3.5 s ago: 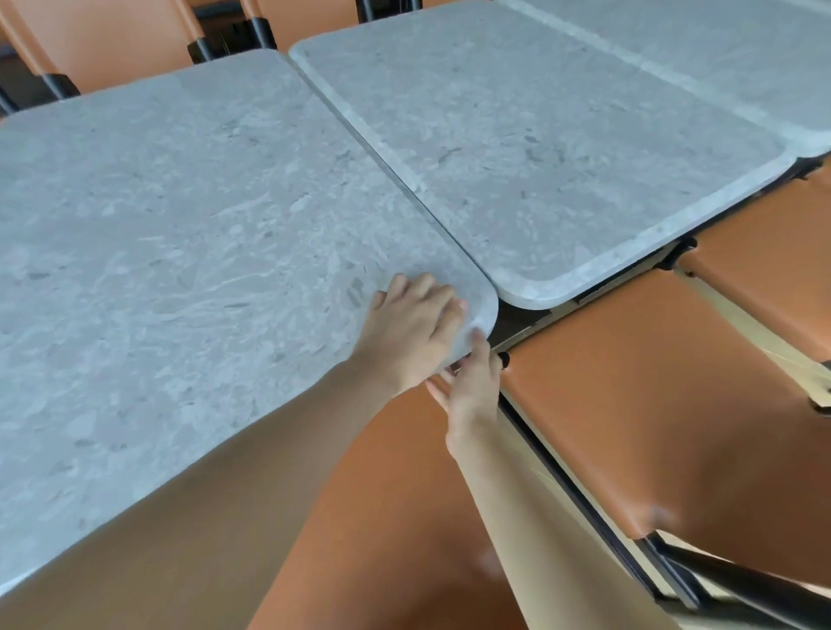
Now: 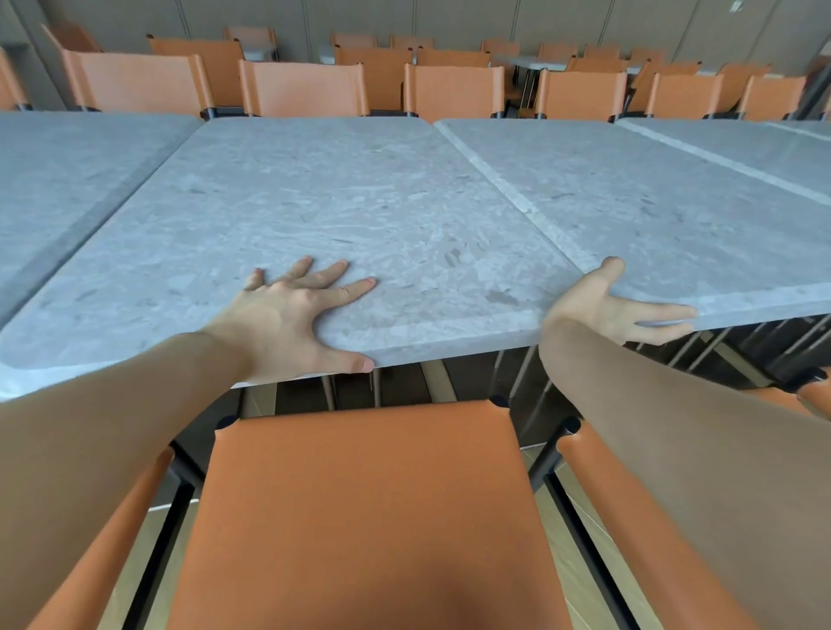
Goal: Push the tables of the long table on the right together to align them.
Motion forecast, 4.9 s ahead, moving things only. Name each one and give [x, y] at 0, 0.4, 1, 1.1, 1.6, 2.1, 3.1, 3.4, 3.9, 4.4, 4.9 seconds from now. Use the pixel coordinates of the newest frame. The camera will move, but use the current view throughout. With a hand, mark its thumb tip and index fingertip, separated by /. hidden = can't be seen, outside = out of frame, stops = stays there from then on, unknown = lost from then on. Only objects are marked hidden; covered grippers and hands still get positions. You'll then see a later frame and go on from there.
grey marble-top table: [305, 208] [307, 213] [305, 208] [303, 207] [308, 209] [329, 186] stops
left hand: [372, 365]/[376, 272] [376, 362]/[374, 271] [371, 315]/[369, 262] [365, 301]/[370, 263] [356, 287]/[367, 260] [387, 329]/[368, 295] unknown

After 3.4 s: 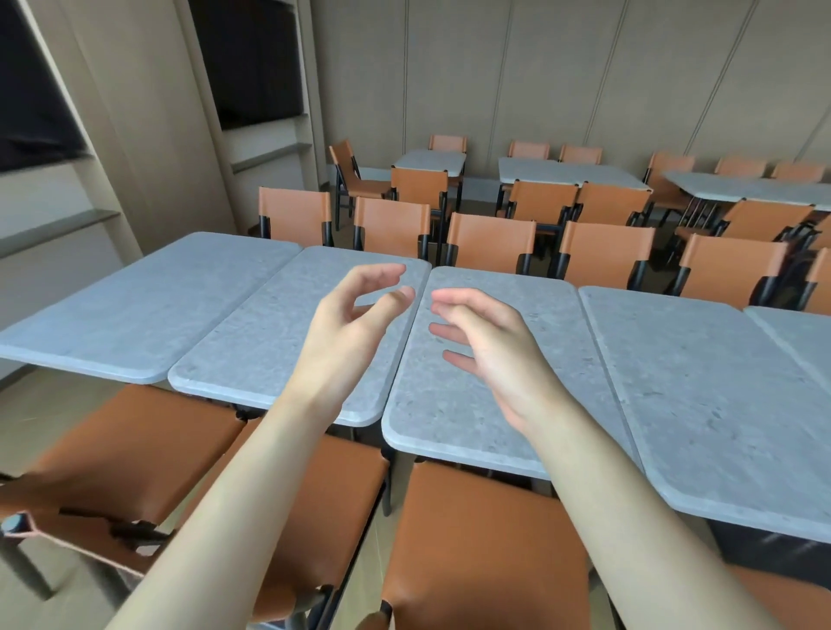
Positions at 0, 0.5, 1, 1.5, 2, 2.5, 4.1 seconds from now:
left hand: [409, 288]/[412, 267] [134, 315]/[157, 298] [46, 323]/[79, 317] [155, 231]/[179, 234] [249, 230]/[265, 232] [251, 294]/[261, 297] [231, 434]/[232, 415]
right hand: [442, 304]/[427, 293] [201, 323]/[188, 311] [115, 322]/[107, 313] [206, 234]/[195, 228] [286, 235]/[276, 232] [297, 298]/[291, 297] [296, 418]/[327, 387]

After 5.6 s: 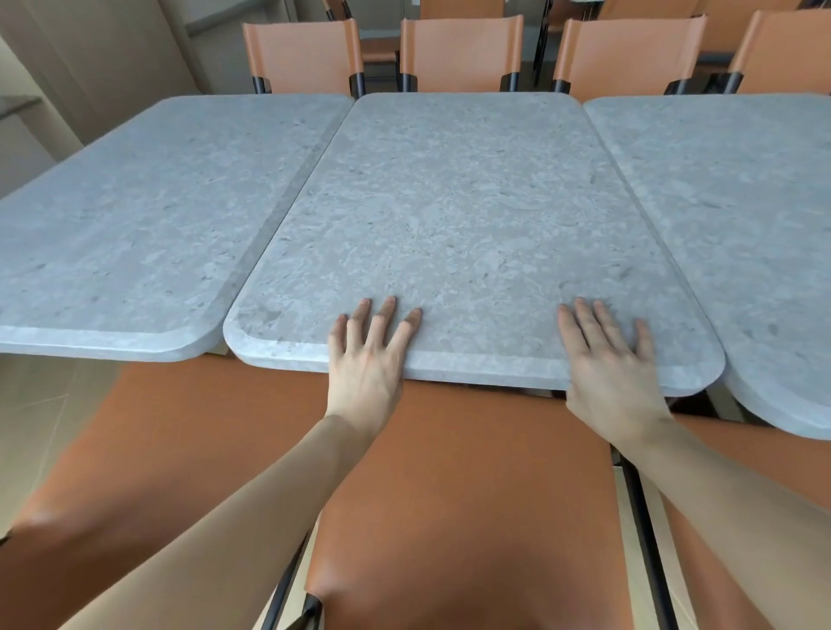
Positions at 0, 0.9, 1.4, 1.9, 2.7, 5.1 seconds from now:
grey marble-top table: [470, 208] [470, 221] [465, 222] [459, 233] [464, 231] [492, 154]
left hand: [375, 383]/[405, 318] [361, 363]/[399, 287] [363, 356]/[396, 297] [369, 363]/[394, 303] [360, 371]/[391, 303] unknown
right hand: [603, 392]/[577, 321] [585, 382]/[572, 301] [594, 384]/[571, 303] [591, 396]/[575, 311] [601, 402]/[576, 313] unknown

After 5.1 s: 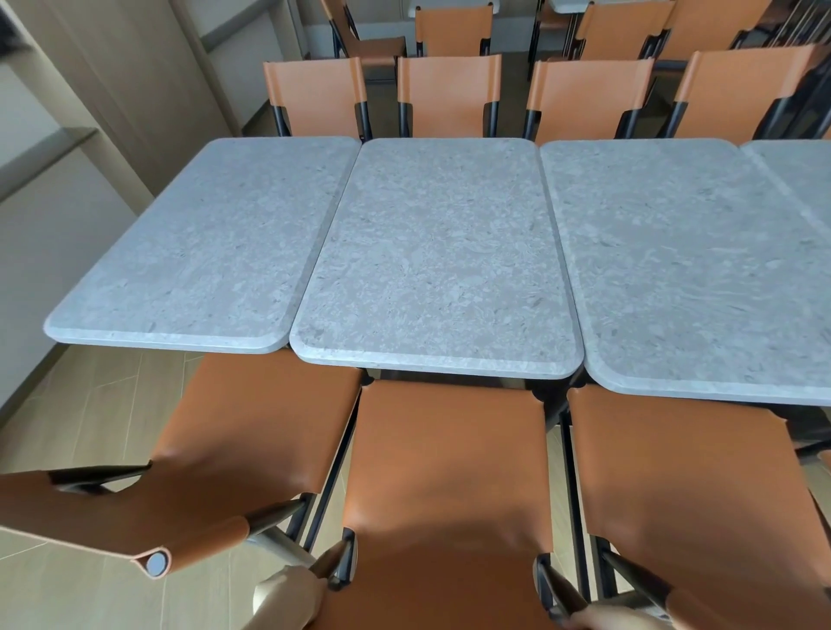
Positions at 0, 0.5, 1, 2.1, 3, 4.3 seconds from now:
grey marble-top table: [444, 240] [444, 240] [444, 240] [439, 257] [430, 269] [434, 255]

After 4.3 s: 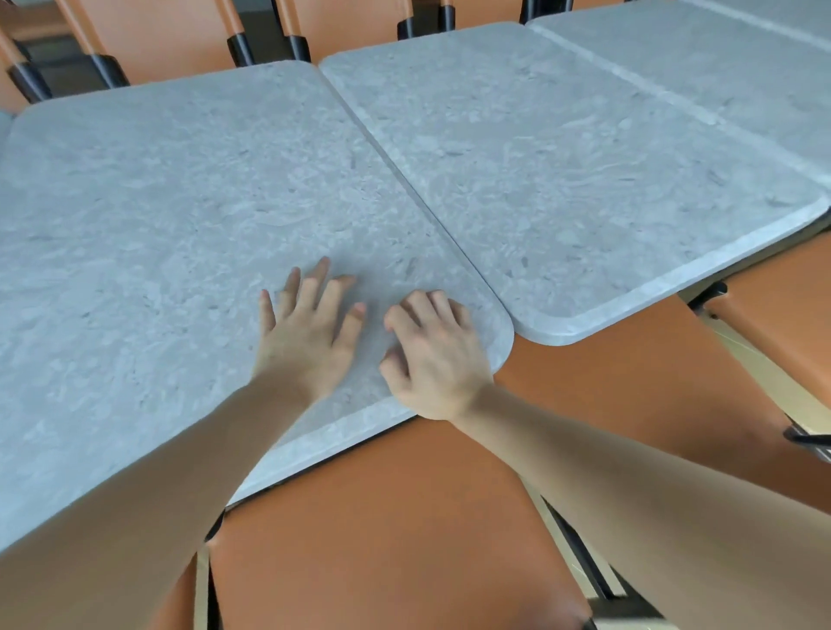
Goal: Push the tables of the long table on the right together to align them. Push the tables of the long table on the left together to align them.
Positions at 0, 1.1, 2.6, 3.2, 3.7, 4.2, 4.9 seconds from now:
grey marble-top table: [195, 247] [196, 249] [216, 230] stops
right hand: [396, 347]/[400, 331] [546, 329]/[588, 336] unknown

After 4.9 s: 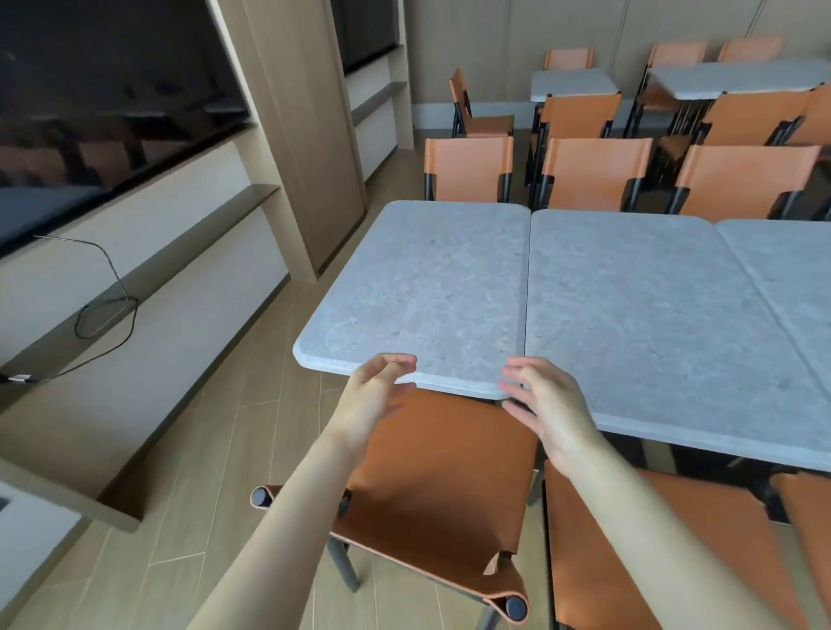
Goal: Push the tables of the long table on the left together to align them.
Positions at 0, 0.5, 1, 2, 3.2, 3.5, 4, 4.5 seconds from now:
grey marble-top table: [435, 283] [435, 283] [435, 283] [423, 286] [422, 297] [425, 294] [420, 288] [420, 288]
left hand: [403, 367]/[419, 366] [425, 363]/[425, 366] [409, 366]/[410, 383] [403, 355]/[409, 358] [401, 360]/[404, 363] [400, 361]/[407, 364] [388, 367]/[404, 385] [371, 401]/[385, 351]
right hand: [518, 373]/[504, 366] [471, 377]/[472, 376] [463, 376]/[463, 391] [480, 366]/[475, 370] [474, 374]/[471, 377] [476, 375]/[473, 376] [459, 385]/[459, 386] [443, 414]/[453, 366]

